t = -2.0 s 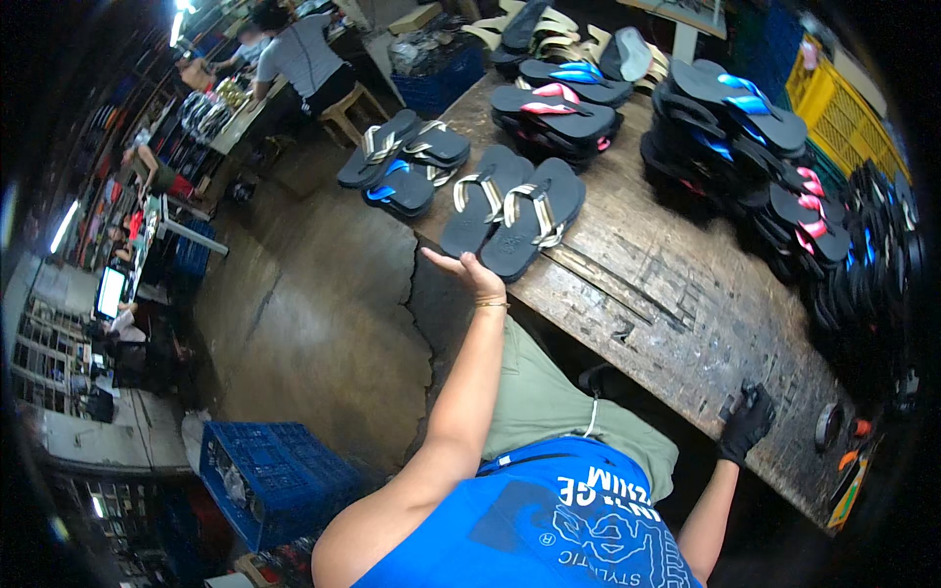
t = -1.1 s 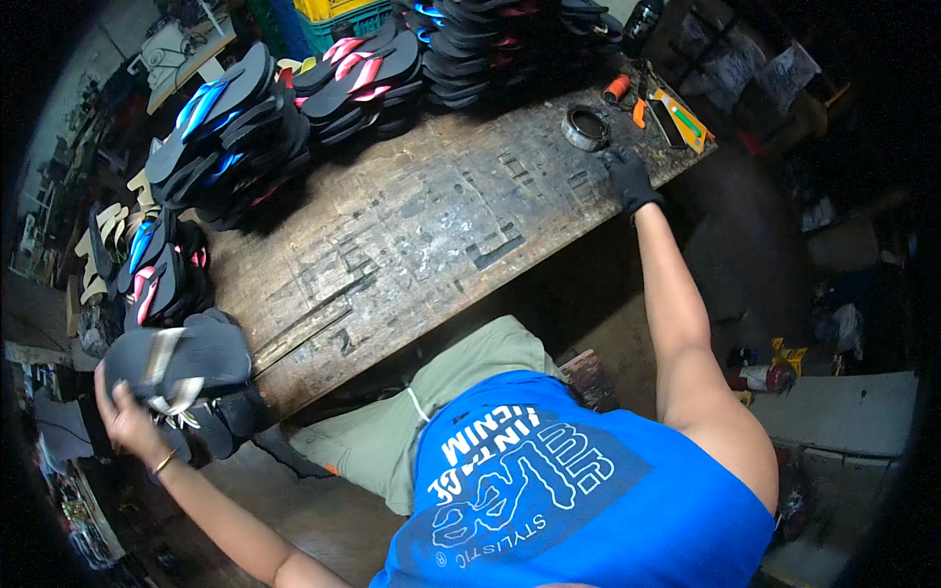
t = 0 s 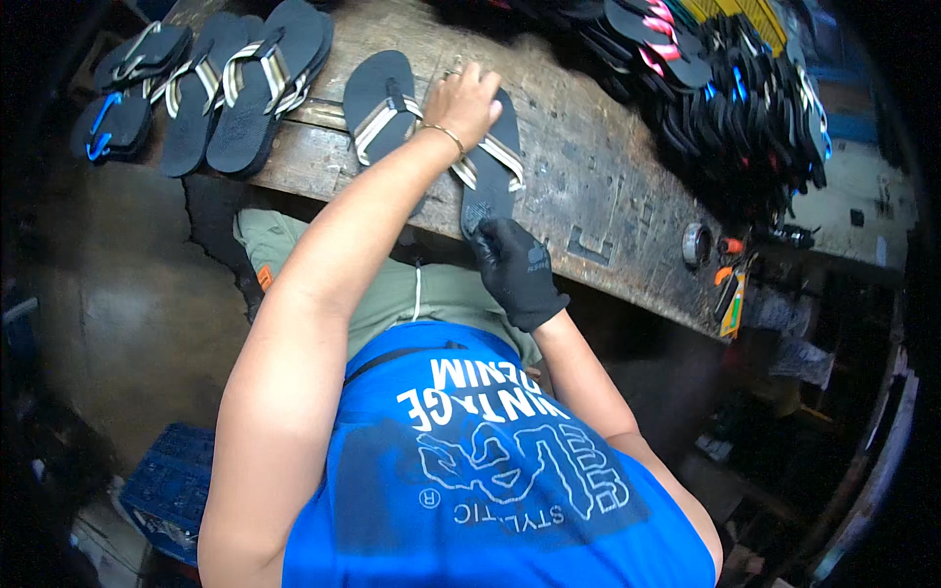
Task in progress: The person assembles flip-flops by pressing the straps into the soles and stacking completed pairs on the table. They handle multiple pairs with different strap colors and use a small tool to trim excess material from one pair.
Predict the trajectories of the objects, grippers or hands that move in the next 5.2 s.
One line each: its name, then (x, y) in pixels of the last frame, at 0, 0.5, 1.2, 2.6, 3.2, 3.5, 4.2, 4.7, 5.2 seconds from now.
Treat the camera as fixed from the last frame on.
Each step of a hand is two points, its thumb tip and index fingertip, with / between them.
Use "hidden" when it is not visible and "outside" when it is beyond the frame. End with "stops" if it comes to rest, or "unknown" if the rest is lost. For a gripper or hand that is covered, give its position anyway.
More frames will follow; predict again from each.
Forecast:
black flip-flop with beige striped strap (right foot): (491, 165) (494, 166) (496, 169) (494, 139) (494, 139) (494, 139) (494, 139) (467, 130) (347, 98)
black flip-flop with beige striped strap (left foot): (382, 125) (382, 125) (382, 125) (365, 143) (361, 155) (352, 152) (400, 144) (400, 144) (379, 91)
small dark wiping pad: (478, 228) (484, 227) (513, 181) hidden (444, 213) (438, 190) (542, 167) (569, 212) (569, 211)
left hand: (495, 105)/(493, 84) (504, 101)/(503, 87) (504, 105)/(506, 86) (412, 86)/(398, 64) (410, 90)/(395, 63) (408, 90)/(393, 64) (449, 250)/(469, 207) (449, 193)/(448, 138) (334, 171)/(307, 127)
right hand: (477, 234)/(483, 226) (472, 222)/(484, 223) (507, 196)/(518, 197) (383, 213)/(388, 179) (441, 216)/(451, 215) (430, 202)/(442, 196) (540, 171)/(544, 162) (576, 218)/(578, 207) (570, 217)/(580, 201)

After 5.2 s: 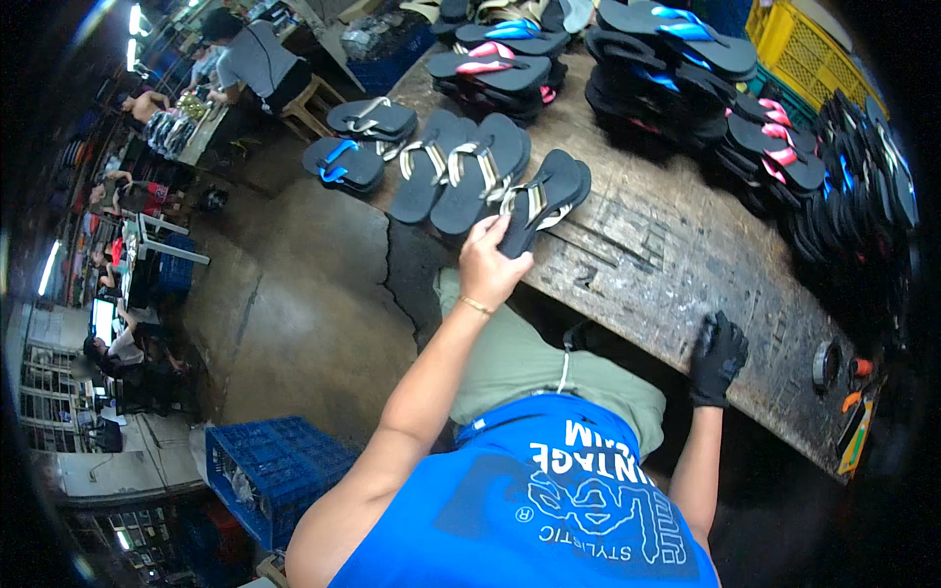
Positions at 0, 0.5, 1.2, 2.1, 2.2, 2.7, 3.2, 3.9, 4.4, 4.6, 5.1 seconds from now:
black flip-flop with beige striped strap (right foot): (540, 201) (478, 180) stops
black flip-flop with beige striped strap (left foot): (560, 198) (495, 188) hidden hidden hidden hidden hidden hidden hidden hidden hidden
black flip-flop with blue strap (right foot): (343, 162) (343, 162) (318, 125) (662, 267) (662, 269) (663, 258) (665, 260) (646, 256) stops
black flip-flop with blue strap (left foot): hidden hidden hidden (579, 233) (579, 233) (579, 233) (579, 233) (586, 223) (599, 252) stops
small dark wiping pad: (710, 323) (710, 323) (825, 403) (702, 350) (675, 326) hidden hidden (722, 330) hidden hidden hidden
left hand: (525, 255)/(508, 217) (408, 173)/(370, 155) (315, 117)/(298, 121) (651, 264)/(632, 252) (654, 261)/(637, 235) (660, 269)/(653, 251) (662, 268)/(657, 254) (596, 227)/(581, 185) (594, 253)/(590, 236) stops
right hand: (711, 329)/(720, 314) (709, 329)/(719, 317) (826, 400)/(831, 398) (705, 345)/(707, 340) (676, 329)/(684, 323) (660, 322)/(668, 322) (672, 297)/(686, 296) (719, 331)/(724, 327) (615, 308)/(625, 310) (615, 302)/(626, 303) (612, 273)/(622, 266)

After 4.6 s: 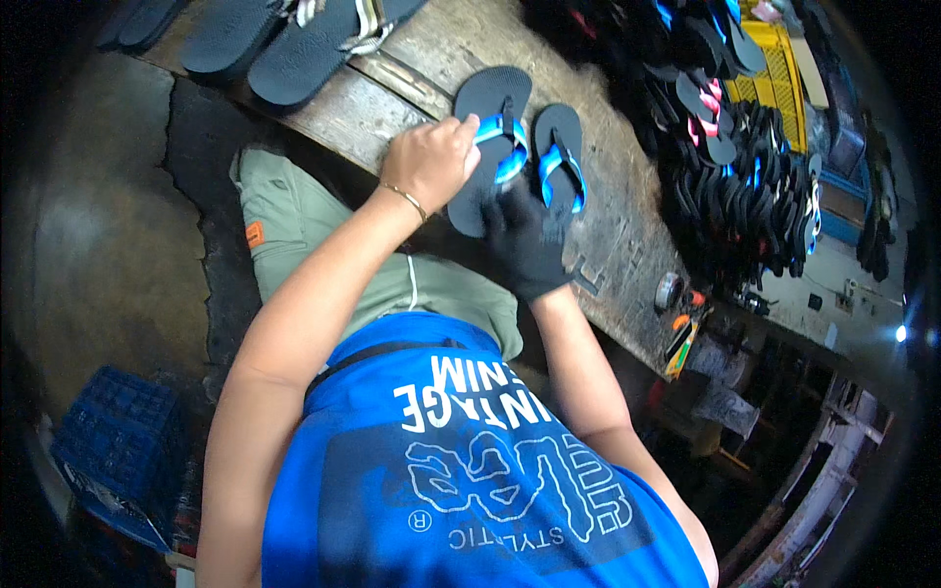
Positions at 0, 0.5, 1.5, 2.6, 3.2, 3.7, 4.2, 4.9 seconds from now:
black flip-flop with blue strap (right foot): (559, 168) (559, 168) (559, 168) (549, 164) (434, 13) outside stops
black flip-flop with blue strap (left foot): (490, 148) (491, 147) (493, 144) (493, 144) (395, 35) (360, 14) hidden hidden
black flip-flop with cream striped strap (right foot): hidden hidden hidden hidden hidden hidden outside (477, 73)
black flip-flop with cream striped strap (left foot): hidden hidden hidden hidden hidden hidden outside (441, 140)
left hand: (474, 148)/(473, 121) (470, 145)/(474, 121) (636, 486)/(642, 486) (500, 220)/(533, 171) (377, 120)/(389, 42) unknown
right hand: (491, 210)/(502, 212) (493, 174)/(505, 168) (592, 260)/(600, 253) (591, 263)/(599, 256) (592, 260)/(598, 255) (581, 258)/(601, 250) (587, 264)/(607, 266) (588, 257)/(604, 258)

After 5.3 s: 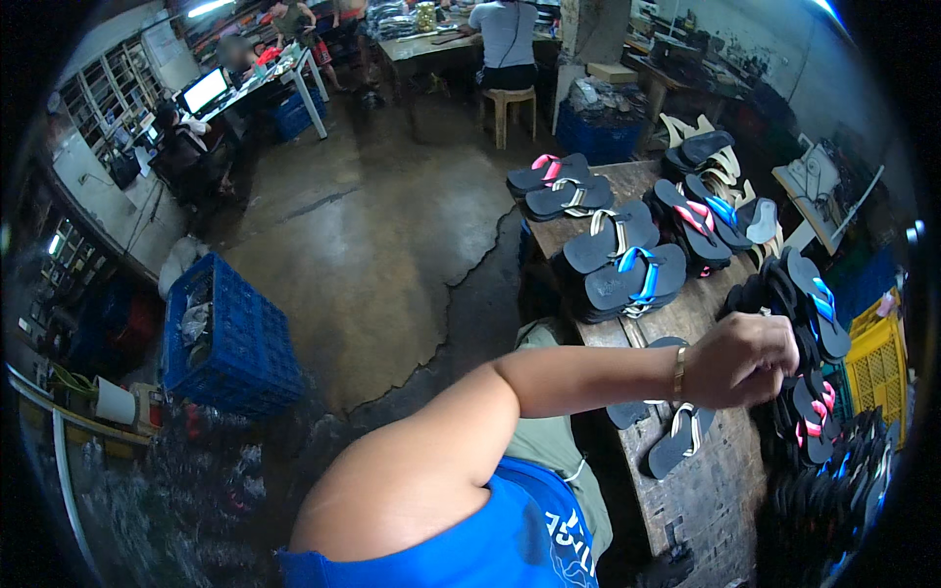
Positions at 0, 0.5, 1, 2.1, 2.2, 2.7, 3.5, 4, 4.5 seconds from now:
small dark wiping pad: hidden hidden hidden hidden hidden (647, 465) (656, 450) (671, 465) hidden
left hand: (771, 381)/(782, 368) (679, 487)/(657, 471) outside (681, 367)/(699, 348) (659, 373)/(664, 352) (684, 424)/(696, 415) (678, 420)/(698, 416) (676, 417)/(698, 415) (676, 403)/(695, 413)
right hand: (679, 542)/(688, 550) (684, 540)/(687, 549) (678, 537)/(685, 544) (677, 551)/(689, 549) (667, 546)/(679, 542) (645, 460)/(651, 464) (657, 442)/(664, 447) (669, 463)/(675, 470) (658, 438)/(664, 434)

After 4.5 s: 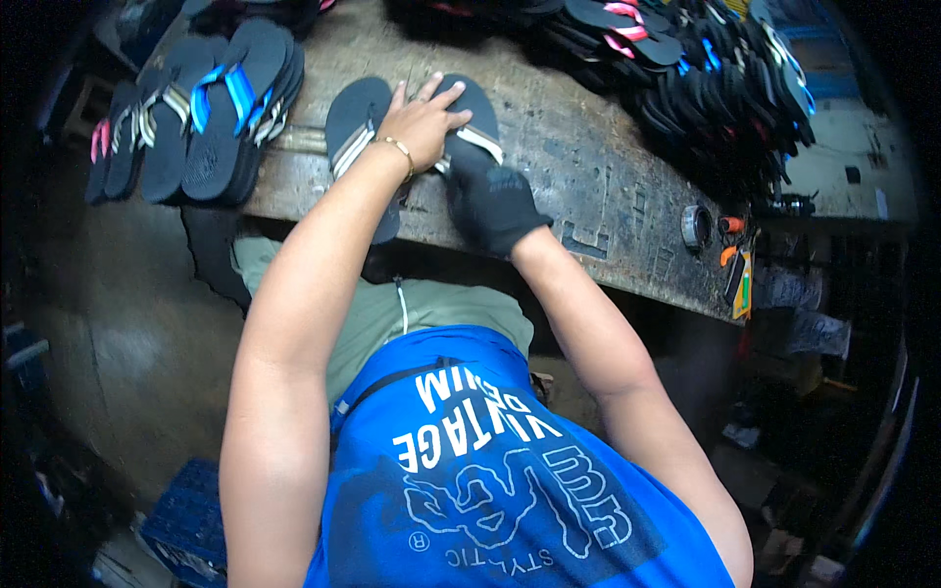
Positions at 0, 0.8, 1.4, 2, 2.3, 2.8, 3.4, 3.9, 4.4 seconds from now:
black flip-flop with cream striped strap (right foot): (470, 150) (464, 145) (464, 145) (464, 145) (464, 145) (464, 145) (464, 145) (420, 125) (227, 76)
black flip-flop with cream striped strap (left foot): (362, 150) (362, 150) (402, 156) (406, 152) (409, 161) (412, 162) (370, 143) (354, 138) (169, 111)
small dark wiping pad: hidden hidden hidden hidden (449, 231) (464, 216) (480, 199) (530, 197) (534, 197)
left hand: (432, 134)/(465, 118) (358, 182)/(353, 145) (373, 119)/(355, 89) (389, 119)/(368, 95) (389, 119)/(367, 93) (383, 119)/(365, 91) (354, 131)/(343, 89) (397, 205)/(402, 148) (237, 179)/(200, 132)
right hand: (451, 186)/(454, 173) (689, 215)/(701, 206) (428, 206)/(434, 192) (396, 196)/(403, 181) (438, 227)/(450, 215) (442, 202)/(451, 191) (488, 204)/(492, 194) (533, 204)/(541, 193) (537, 201)/(545, 189)

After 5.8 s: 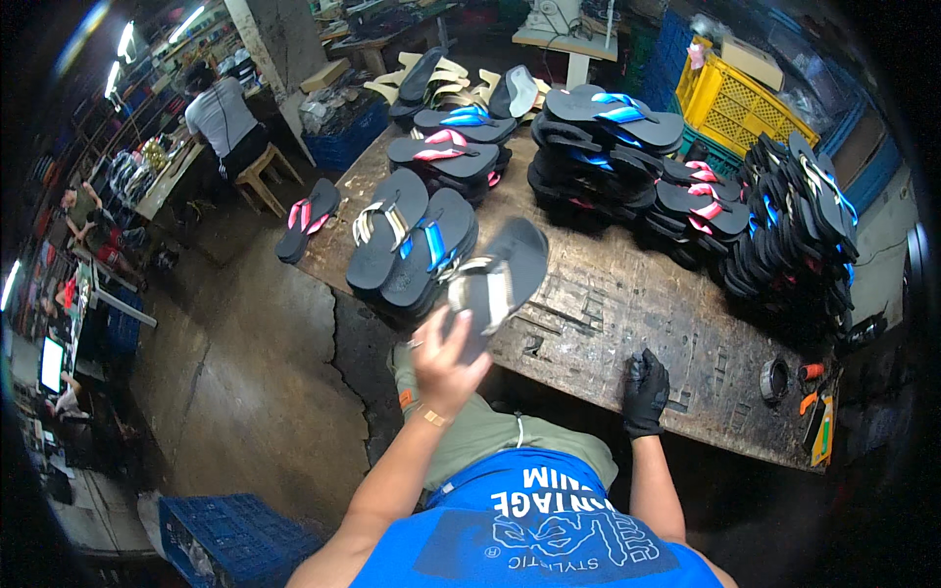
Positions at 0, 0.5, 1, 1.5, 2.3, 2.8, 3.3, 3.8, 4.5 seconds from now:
black flip-flop with tan and white strap (right foot): (496, 287) (605, 329) (605, 329) (605, 329) (605, 329) (605, 329) (613, 330) (593, 337) (601, 336)
black flip-flop with tan and white strap (left foot): (473, 294) (515, 297) (527, 310) (529, 313) (531, 309) (529, 312) (518, 301) (518, 298) (523, 308)
small dark wiping pad: (637, 362) hidden hidden hidden hidden hidden (746, 415) (779, 372) hidden
left hand: (481, 355)/(467, 313) (512, 313)/(492, 284) (523, 317)/(509, 287) (518, 313)/(512, 299) (508, 320)/(513, 297) (511, 310)/(514, 297) (598, 313)/(595, 300) (550, 328)/(535, 300) (584, 322)/(584, 314)
right hand: (635, 366)/(647, 354) (598, 364)/(605, 347) (585, 356)/(589, 339) (538, 353)/(546, 353) (516, 334)/(524, 324) (553, 389)/(561, 384) (746, 409)/(754, 403) (777, 375)/(788, 367) (591, 380)/(594, 377)

